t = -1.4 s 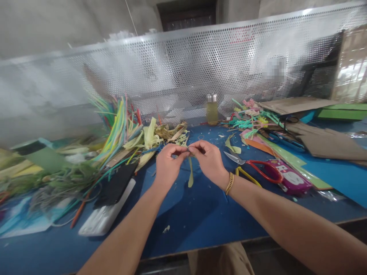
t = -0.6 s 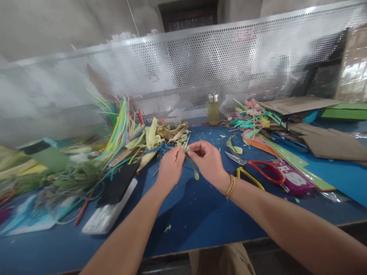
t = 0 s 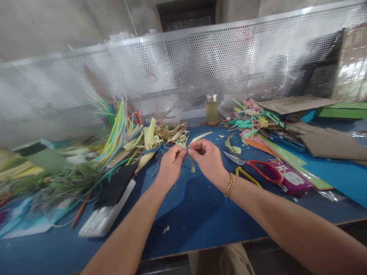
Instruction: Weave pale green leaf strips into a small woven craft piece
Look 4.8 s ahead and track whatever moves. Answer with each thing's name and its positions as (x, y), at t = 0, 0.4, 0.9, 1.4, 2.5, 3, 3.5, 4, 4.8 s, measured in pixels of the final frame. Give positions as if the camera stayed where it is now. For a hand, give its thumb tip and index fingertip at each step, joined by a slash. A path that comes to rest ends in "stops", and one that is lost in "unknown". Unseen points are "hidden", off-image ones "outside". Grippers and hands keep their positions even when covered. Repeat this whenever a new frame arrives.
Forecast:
pale green leaf strip weaving: (188, 150) (188, 151) (188, 154) (187, 156) (186, 157) (188, 158) (187, 156) (184, 153) (188, 152)
left hand: (186, 151)/(184, 159) (185, 154)/(186, 157) (184, 154)/(183, 157) (184, 153)/(183, 158) (188, 150)/(184, 157) (190, 158)/(187, 157) (188, 156)/(185, 155) (182, 150)/(181, 150) (187, 150)/(180, 143)
right hand: (190, 151)/(191, 148) (190, 151)/(192, 148) (192, 155)/(191, 151) (193, 156)/(195, 155) (191, 155)/(188, 154) (190, 154)/(191, 159) (190, 153)/(188, 159) (190, 153)/(182, 150) (191, 156)/(191, 148)

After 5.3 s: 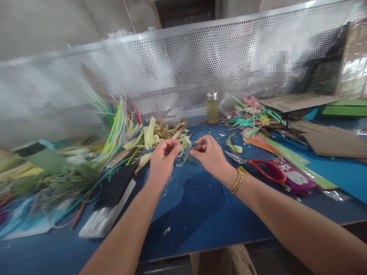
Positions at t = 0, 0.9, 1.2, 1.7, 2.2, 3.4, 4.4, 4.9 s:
left hand: (182, 147)/(180, 144) (188, 151)/(187, 152) (187, 150)/(185, 152) (188, 150)/(182, 154) (189, 151)/(185, 153) (192, 152)/(187, 151) (189, 151)/(187, 153) (188, 150)/(185, 154)
right hand: (191, 153)/(198, 145) (190, 154)/(193, 149) (187, 155)/(191, 151) (185, 159)/(190, 153) (188, 158)/(189, 155) (193, 155)/(193, 147) stops

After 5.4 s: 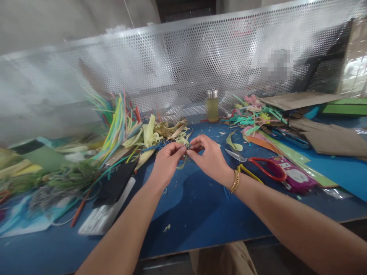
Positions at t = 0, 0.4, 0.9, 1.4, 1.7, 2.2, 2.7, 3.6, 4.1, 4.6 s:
left hand: (188, 148)/(186, 151) (182, 142)/(187, 152) (188, 152)/(189, 153) (185, 149)/(186, 154) (184, 148)/(183, 152) (189, 150)/(187, 156) (189, 148)/(188, 147) (190, 151)/(189, 150) (185, 149)/(187, 151) (185, 149)/(185, 152)

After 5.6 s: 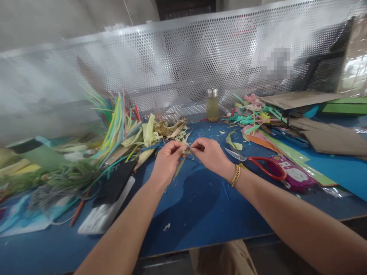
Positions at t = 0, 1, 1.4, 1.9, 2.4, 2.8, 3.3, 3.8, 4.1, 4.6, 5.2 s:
left hand: (188, 147)/(186, 149) (191, 153)/(185, 153) (190, 153)/(184, 153) (187, 153)/(190, 153) (190, 154)/(186, 153) (190, 154)/(185, 152) (191, 154)/(187, 153) (190, 154)/(184, 153) (188, 151)/(179, 144) (188, 150)/(178, 147) (190, 151)/(180, 149)
right hand: (192, 150)/(192, 152) (192, 150)/(195, 144) (193, 150)/(194, 143) (196, 149)/(194, 139) (192, 150)/(188, 149) (190, 150)/(188, 150) (191, 149)/(192, 153) (191, 150)/(191, 153) (189, 152)/(189, 152) (190, 151)/(188, 153) (193, 150)/(195, 156)

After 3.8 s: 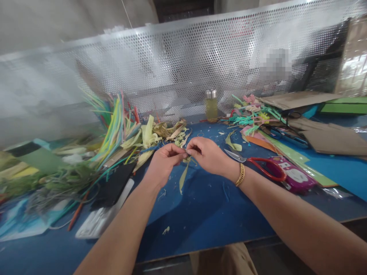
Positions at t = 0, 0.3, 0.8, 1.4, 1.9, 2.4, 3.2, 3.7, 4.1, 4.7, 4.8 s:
left hand: (189, 156)/(183, 155) (187, 153)/(178, 146) (188, 151)/(177, 148) (189, 152)/(179, 150) (188, 153)/(180, 150) (187, 153)/(177, 149) (186, 153)/(175, 150) (187, 155)/(177, 152) stops

